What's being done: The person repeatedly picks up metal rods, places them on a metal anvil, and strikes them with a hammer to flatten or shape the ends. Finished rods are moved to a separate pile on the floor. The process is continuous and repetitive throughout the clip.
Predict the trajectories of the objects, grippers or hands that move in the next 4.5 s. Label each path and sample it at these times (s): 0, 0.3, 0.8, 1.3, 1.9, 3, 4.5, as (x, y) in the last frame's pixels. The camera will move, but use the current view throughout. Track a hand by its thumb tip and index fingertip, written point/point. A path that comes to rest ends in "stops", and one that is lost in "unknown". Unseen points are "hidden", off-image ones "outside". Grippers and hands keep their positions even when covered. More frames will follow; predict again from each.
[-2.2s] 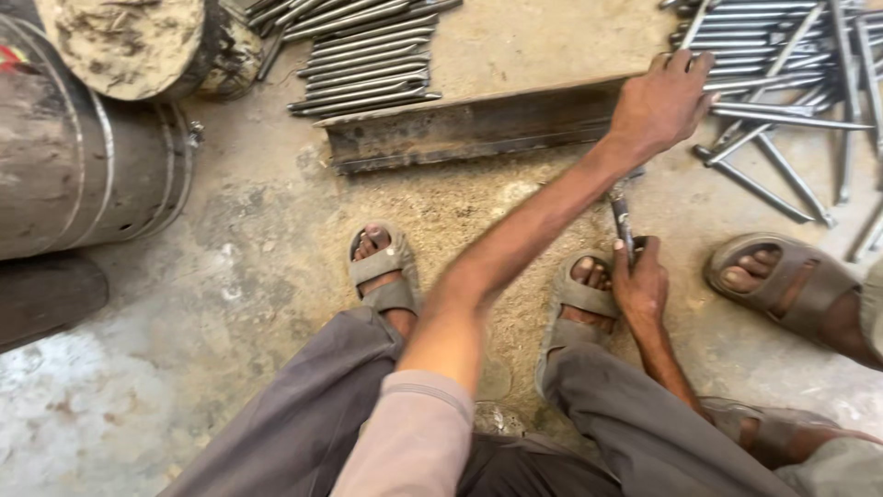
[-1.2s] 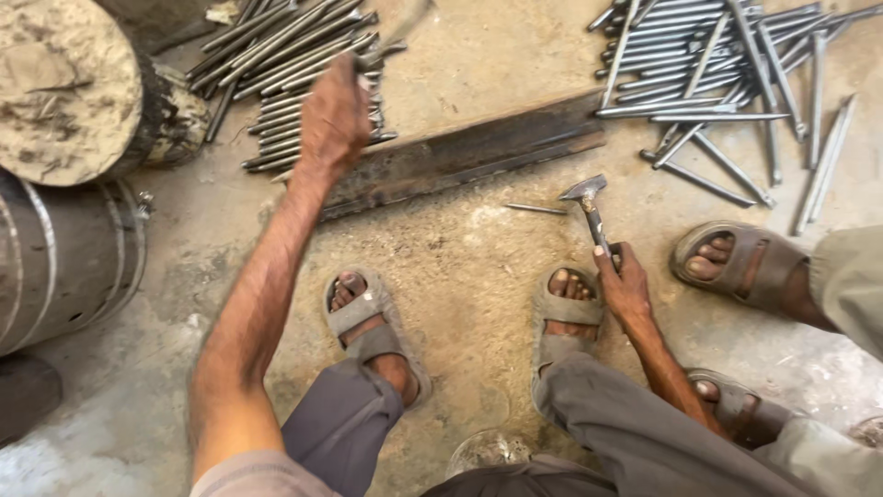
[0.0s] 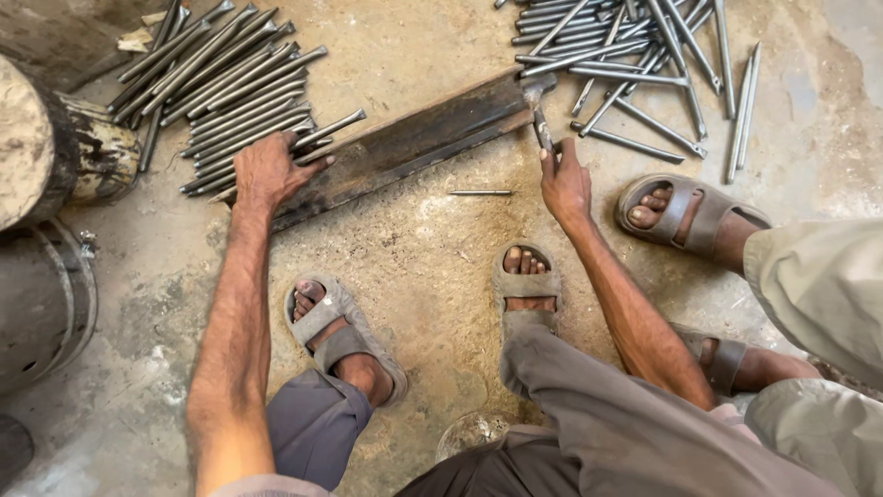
hammer with dark handle: (541, 121) (541, 125) (551, 143) (554, 138) (572, 170) (543, 196) (563, 193)
thin pointed metal punch: (480, 192) (480, 192) (480, 192) (480, 192) (480, 192) (487, 199) (494, 123)
metal rod with flattened end: (315, 137) (315, 137) (328, 140) (463, 150) (463, 150) (456, 161) (456, 161)
left hand: (332, 168)/(295, 159) (334, 168)/(299, 152) (354, 164)/(328, 147) (437, 162)/(446, 147) (436, 163)/(448, 148) (478, 205)/(487, 187) (497, 134)/(498, 107)
right hand: (543, 149)/(554, 149) (547, 160)/(557, 157) (555, 172)/(566, 172) (563, 169)/(572, 167) (573, 192)/(572, 199) (547, 224)/(550, 233) (570, 220)/(561, 234)

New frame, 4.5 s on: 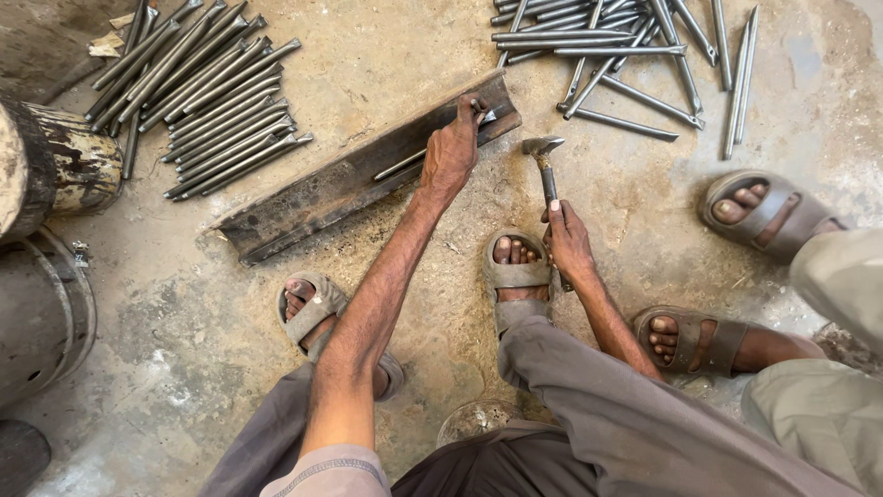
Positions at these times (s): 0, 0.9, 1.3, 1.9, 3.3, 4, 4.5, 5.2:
hammer with dark handle: (546, 178) (550, 178) (553, 178) (550, 141) (558, 120) (550, 134) (561, 126) (654, 153)
thin pointed metal punch: (476, 108) (484, 108) (494, 107) (496, 110) (499, 111) (500, 108) (495, 109) (626, 177)
left hand: (475, 121)/(473, 93) (472, 124)/(475, 89) (473, 129)/(486, 96) (478, 133)/(490, 97) (479, 133)/(490, 98) (483, 126)/(492, 102) (481, 127)/(494, 95) (460, 128)/(467, 106)
right hand: (554, 205)/(547, 220) (556, 204)/(550, 218) (557, 219)/(563, 217) (573, 187)/(573, 208) (578, 183)/(575, 208) (578, 174)/(583, 160) (579, 176)/(576, 205) (657, 221)/(628, 243)

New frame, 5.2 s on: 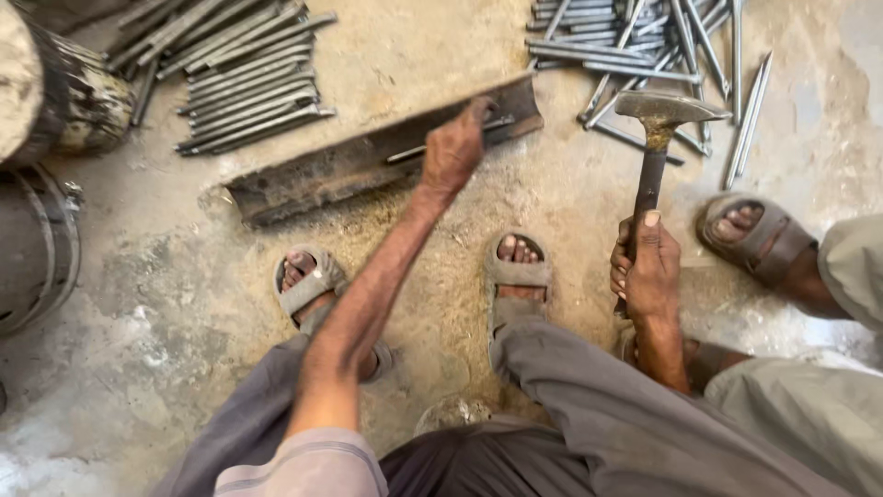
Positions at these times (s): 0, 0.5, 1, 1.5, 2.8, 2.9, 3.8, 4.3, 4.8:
hammer with dark handle: (654, 159) (635, 249) (704, 307) (711, 283) (590, 217) (591, 218) (551, 161) (568, 215) (621, 294)
thin pointed metal punch: (625, 181) (716, 244) (663, 241) (616, 238) (495, 85) (494, 86) (502, 113) hidden hidden
left hand: (473, 114)/(483, 94) (567, 170)/(576, 165) (702, 238)/(709, 220) (601, 242)/(590, 229) (504, 103)/(490, 83) (504, 103)/(492, 83) (489, 121)/(501, 103) (493, 115)/(506, 94) (524, 104)/(531, 77)
right hand: (649, 223)/(619, 242) (626, 293)/(611, 304) (684, 355)/(659, 343) (689, 328)/(657, 328) (583, 264)/(565, 274) (584, 265)/(565, 275) (565, 220)/(562, 235) (582, 252)/(582, 248) unknown

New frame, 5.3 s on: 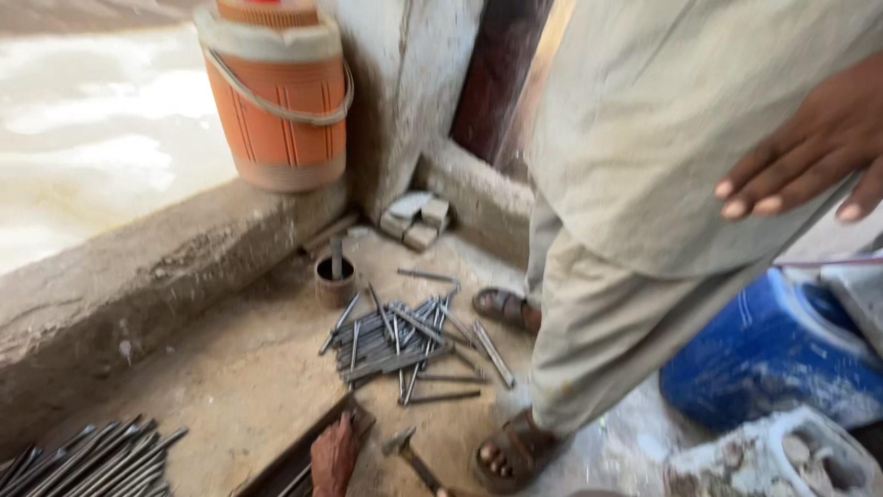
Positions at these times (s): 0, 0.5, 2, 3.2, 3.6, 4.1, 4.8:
hammer with dark handle: (413, 460) (406, 463) (417, 485) (386, 432) (394, 420) (421, 423) (401, 471)
thin pointed metal punch: hidden hidden (309, 445) (341, 437) (344, 438) (364, 446) (368, 474)
left hand: (357, 432)/(348, 412) (356, 432)/(347, 409) (323, 441)/(320, 435) (340, 443)/(337, 429) (337, 444)/(338, 426) (366, 448)/(359, 438) (291, 496)/(281, 483)
right hand: (842, 193)/(804, 218) (755, 170)/(738, 219) outside (418, 465)/(426, 488) (410, 454)/(416, 474) (439, 462)/(441, 489) (425, 496)/outside

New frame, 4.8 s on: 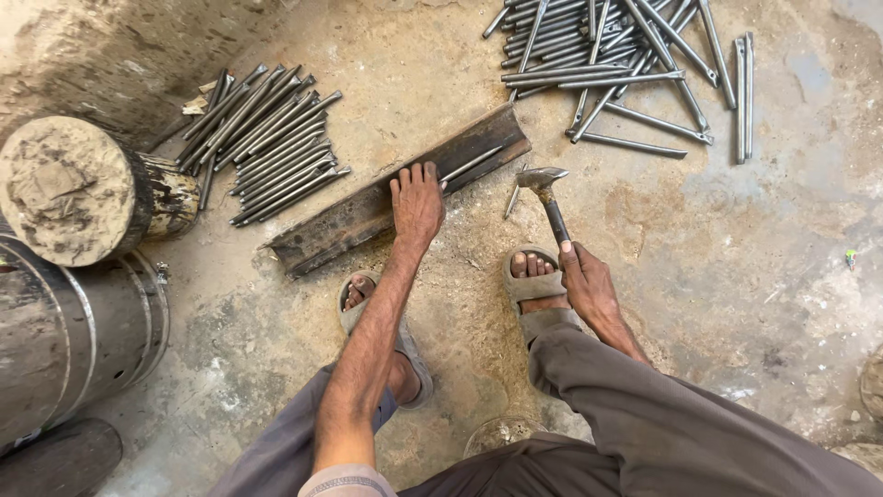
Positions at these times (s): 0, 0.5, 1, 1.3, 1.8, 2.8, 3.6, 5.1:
hammer with dark handle: (550, 207) (549, 199) (511, 192) (551, 173) (541, 193) (521, 195) (568, 186) (530, 183)
metal rod with flattened end: (453, 174) (469, 190) (462, 195) (466, 194) stops
left hand: (436, 184)/(428, 168) (448, 215)/(443, 209) (447, 214)/(448, 220) (449, 218)/(451, 228) (447, 215)/(449, 225) (460, 213)/(455, 207) (459, 216)/(452, 218) (460, 218)/(453, 218)
right hand: (568, 244)/(564, 268) (566, 234)/(568, 254) (529, 214)/(536, 225) (553, 217)/(548, 224) (543, 224)/(542, 227) (538, 222)/(542, 235) (560, 221)/(557, 216) (546, 216)/(546, 235)

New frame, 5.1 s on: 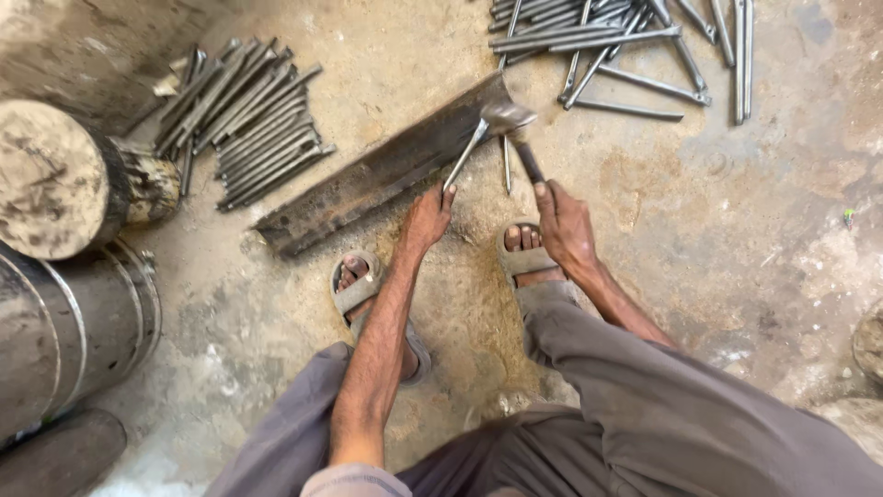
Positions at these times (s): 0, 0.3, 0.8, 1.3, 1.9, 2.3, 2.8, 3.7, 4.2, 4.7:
hammer with dark handle: (523, 149) (563, 165) (555, 201) (552, 191) (542, 189) (554, 194) (555, 191) (558, 184) stops
metal rod with flattened end: (462, 160) (471, 154) (520, 107) (583, 6) (583, 6) (583, 6) (583, 6) hidden hidden hidden
metal rod with flattened end: hidden hidden hidden hidden (267, 149) (392, 129) (451, 139) stops
left hand: (452, 189)/(446, 190) (463, 187)/(463, 206) (501, 144)/(499, 144) (442, 31)/(422, 5) (267, 176)/(251, 155) (370, 157)/(361, 137) (424, 147)/(432, 136) (429, 152)/(425, 145) (510, 171)/(485, 150) (508, 165)/(488, 140)
right hand: (540, 183)/(541, 203) (572, 204)/(575, 215) (560, 229)/(577, 230) (563, 223)/(577, 226) (552, 223)/(568, 228) (564, 226)/(579, 227) (569, 222)/(579, 229) (572, 218)/(577, 224) (575, 220)/(574, 232) (575, 220)/(573, 233)

